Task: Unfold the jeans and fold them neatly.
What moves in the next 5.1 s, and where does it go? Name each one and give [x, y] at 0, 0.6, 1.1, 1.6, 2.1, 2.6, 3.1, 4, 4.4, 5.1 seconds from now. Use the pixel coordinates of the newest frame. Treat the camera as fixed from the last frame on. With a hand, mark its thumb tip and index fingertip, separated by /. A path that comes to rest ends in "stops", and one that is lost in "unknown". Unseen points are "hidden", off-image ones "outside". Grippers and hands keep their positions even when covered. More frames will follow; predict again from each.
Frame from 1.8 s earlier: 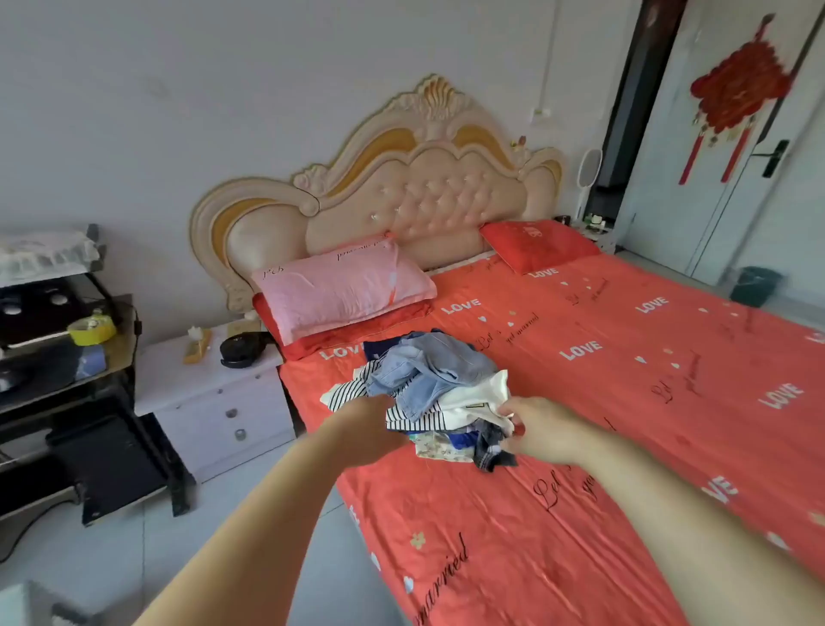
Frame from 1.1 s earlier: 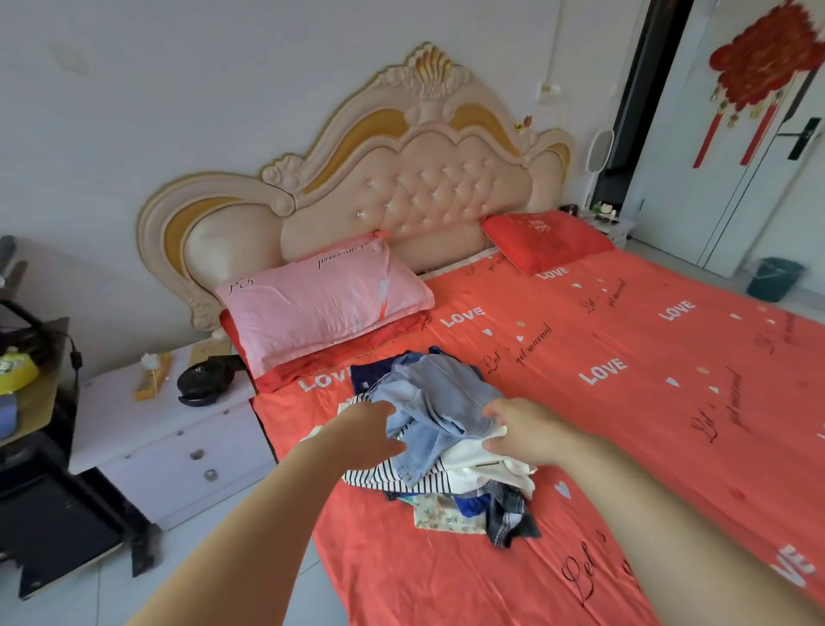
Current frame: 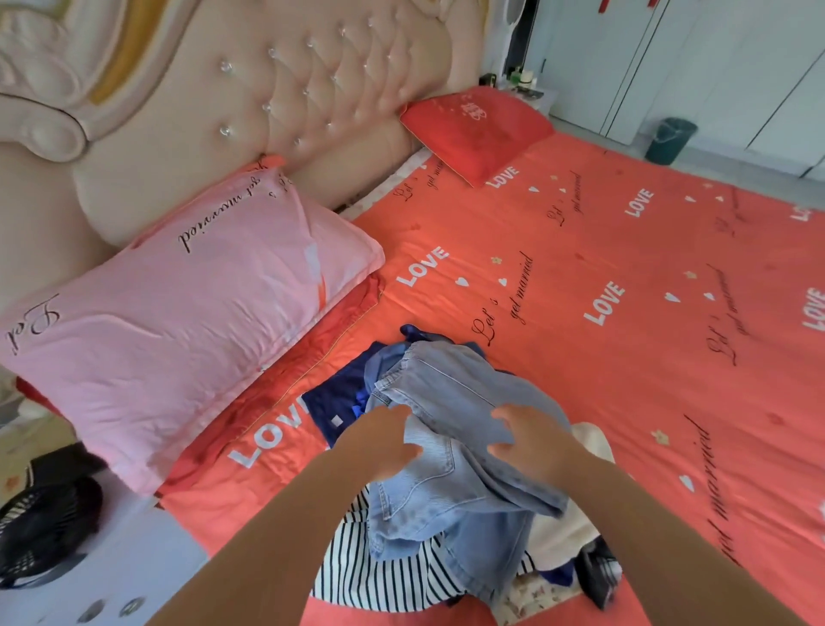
light blue jeans: [458, 452] [458, 452] [455, 430] [515, 375] [721, 443] outside outside outside outside outside
left hand: [421, 439]/[410, 405] [398, 466]/[409, 409] [384, 478]/[405, 396] [441, 366]/[451, 303] [819, 218]/[711, 264] unknown
right hand: [487, 438]/[491, 402] [407, 469]/[433, 415] [445, 421]/[445, 408] [565, 257]/[540, 245] outside outside unknown

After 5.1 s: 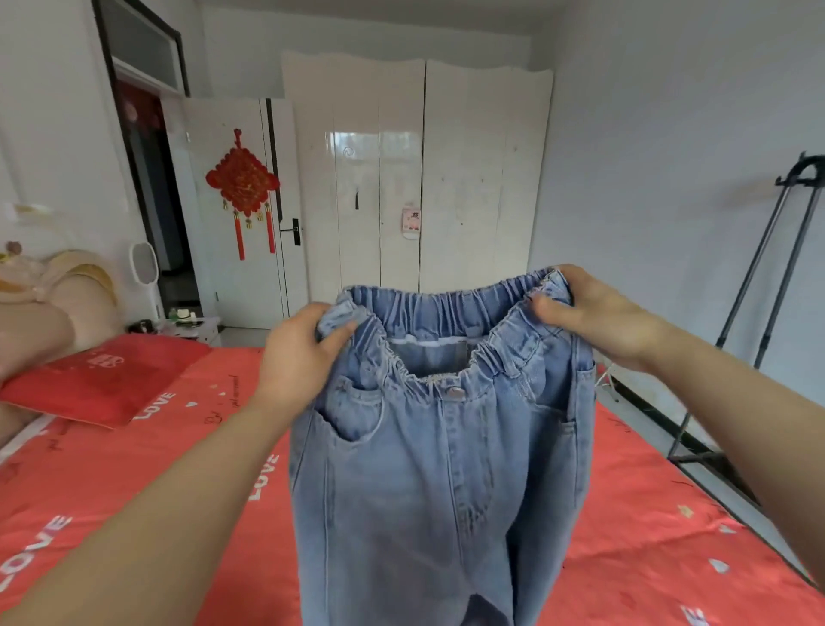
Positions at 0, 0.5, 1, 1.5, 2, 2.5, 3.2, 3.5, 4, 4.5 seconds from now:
light blue jeans: [445, 484] [466, 513] [598, 449] [516, 526] outside outside outside outside outside outside
left hand: [351, 317]/[340, 321] [368, 346]/[370, 362] [576, 320]/[588, 325] [401, 570]/[413, 554] outside outside outside outside outside outside
right hand: [525, 299]/[529, 285] [574, 361]/[583, 350] [724, 234]/[724, 222] [439, 376]/[422, 357] outside outside outside outside outside outside

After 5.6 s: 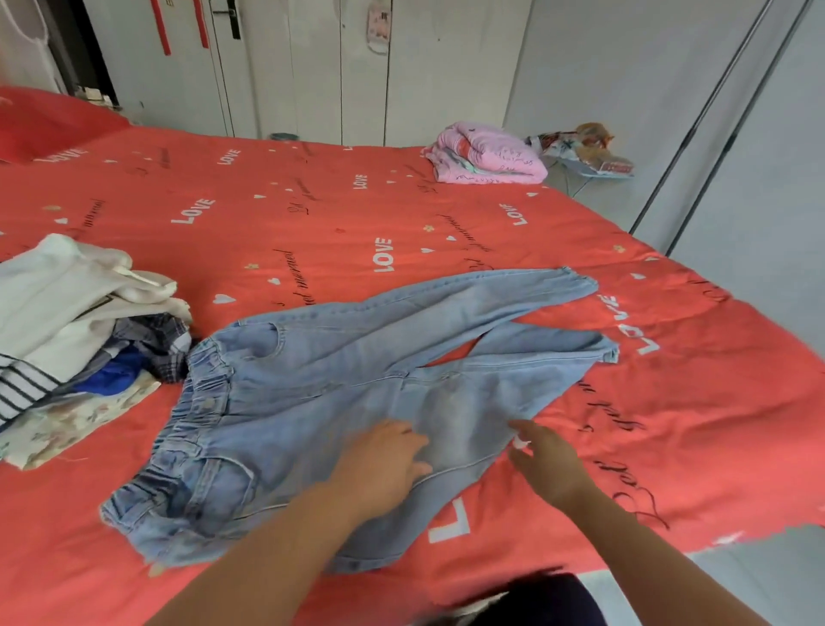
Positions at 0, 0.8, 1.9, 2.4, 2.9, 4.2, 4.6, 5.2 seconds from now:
light blue jeans: [374, 400] [435, 349] [445, 377] [433, 391] [439, 380] [422, 334] [415, 332] [458, 422]
left hand: [430, 458]/[429, 430] [473, 331]/[471, 338] [526, 516]/[517, 474] [528, 486]/[529, 453] [571, 419]/[575, 386] [404, 297]/[396, 297] [413, 301]/[417, 291] [496, 485]/[511, 473]
right hand: [511, 454]/[506, 423] [626, 343]/[611, 337] [663, 434]/[641, 425] [705, 434]/[665, 411] [745, 421]/[729, 408] [475, 295]/[462, 276] [503, 270]/[501, 262] [666, 463]/[647, 440]

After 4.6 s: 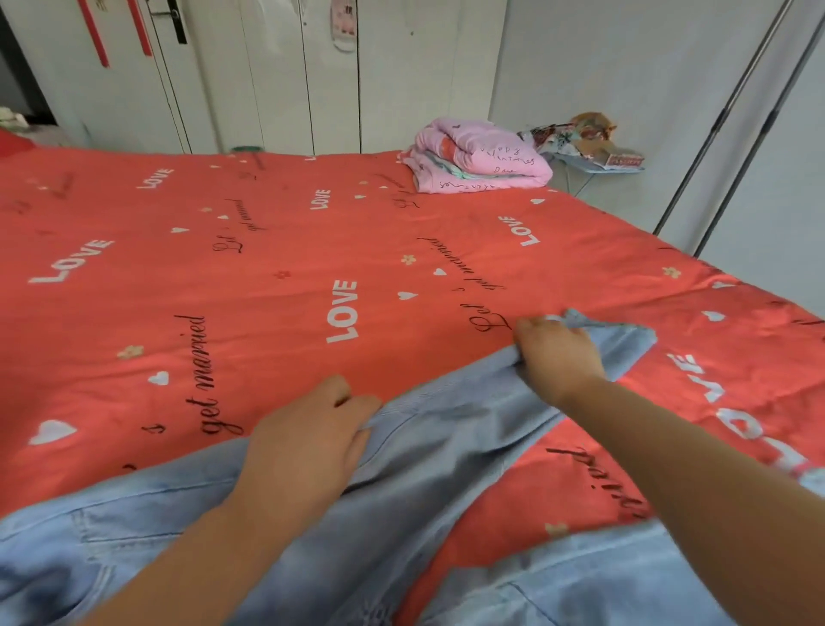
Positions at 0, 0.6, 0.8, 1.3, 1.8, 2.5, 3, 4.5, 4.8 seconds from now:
light blue jeans: [374, 503] outside outside outside outside outside outside outside outside
left hand: [362, 453]/[369, 433] outside outside outside outside outside outside outside outside
right hand: [527, 348]/[521, 332] outside outside outside outside outside outside outside outside

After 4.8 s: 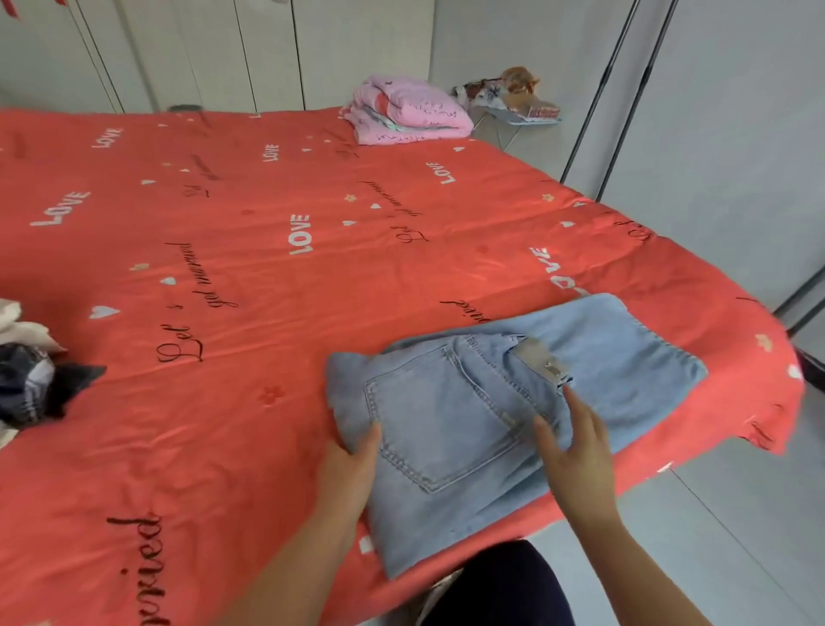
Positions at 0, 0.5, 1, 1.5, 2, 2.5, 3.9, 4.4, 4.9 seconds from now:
light blue jeans: [496, 419] [422, 422] [295, 440] [421, 429] [404, 431] [384, 438] [489, 262] [514, 266] [423, 251]
left hand: [381, 422]/[361, 432] [279, 409]/[272, 393] [222, 278]/[216, 262] [371, 403]/[319, 368] [337, 411]/[279, 373] [356, 385]/[339, 349] [447, 262]/[405, 233] [483, 309]/[464, 271] [237, 337]/[225, 287]
right hand: [531, 422]/[563, 388] [386, 458]/[392, 412] [378, 411]/[371, 396] [499, 410]/[496, 406] [477, 408]/[480, 372] [377, 376]/[376, 344] [532, 257]/[540, 219] [507, 305]/[515, 284] [280, 330]/[284, 288]

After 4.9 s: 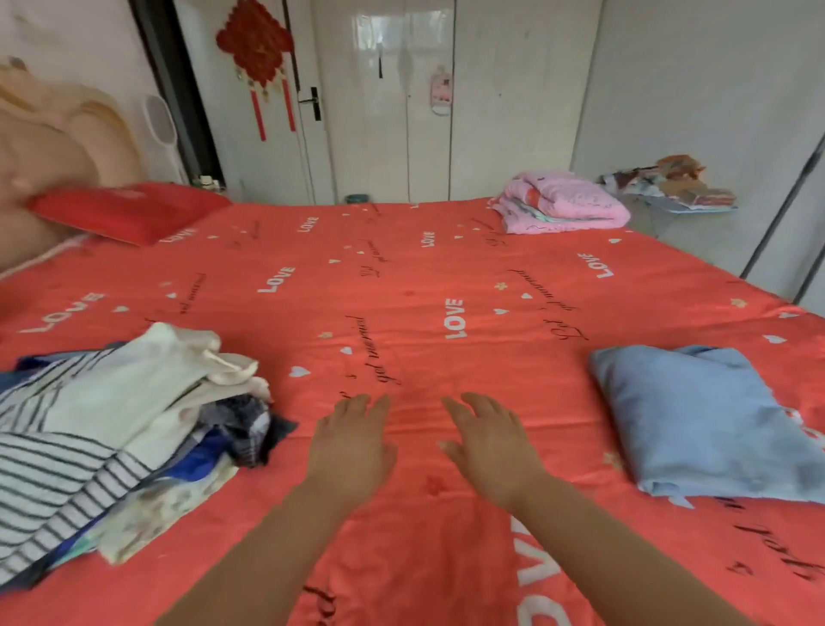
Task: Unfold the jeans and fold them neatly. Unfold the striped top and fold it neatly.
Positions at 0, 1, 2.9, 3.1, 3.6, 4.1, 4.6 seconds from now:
white and black striped top: [97, 426] outside outside outside hidden [417, 354] [395, 447]
left hand: [396, 436]/[390, 383] [46, 454]/[67, 451] outside outside unknown
right hand: [436, 436]/[441, 390] [123, 380]/[125, 398] [212, 391]/[210, 326] [379, 18]/outside unknown

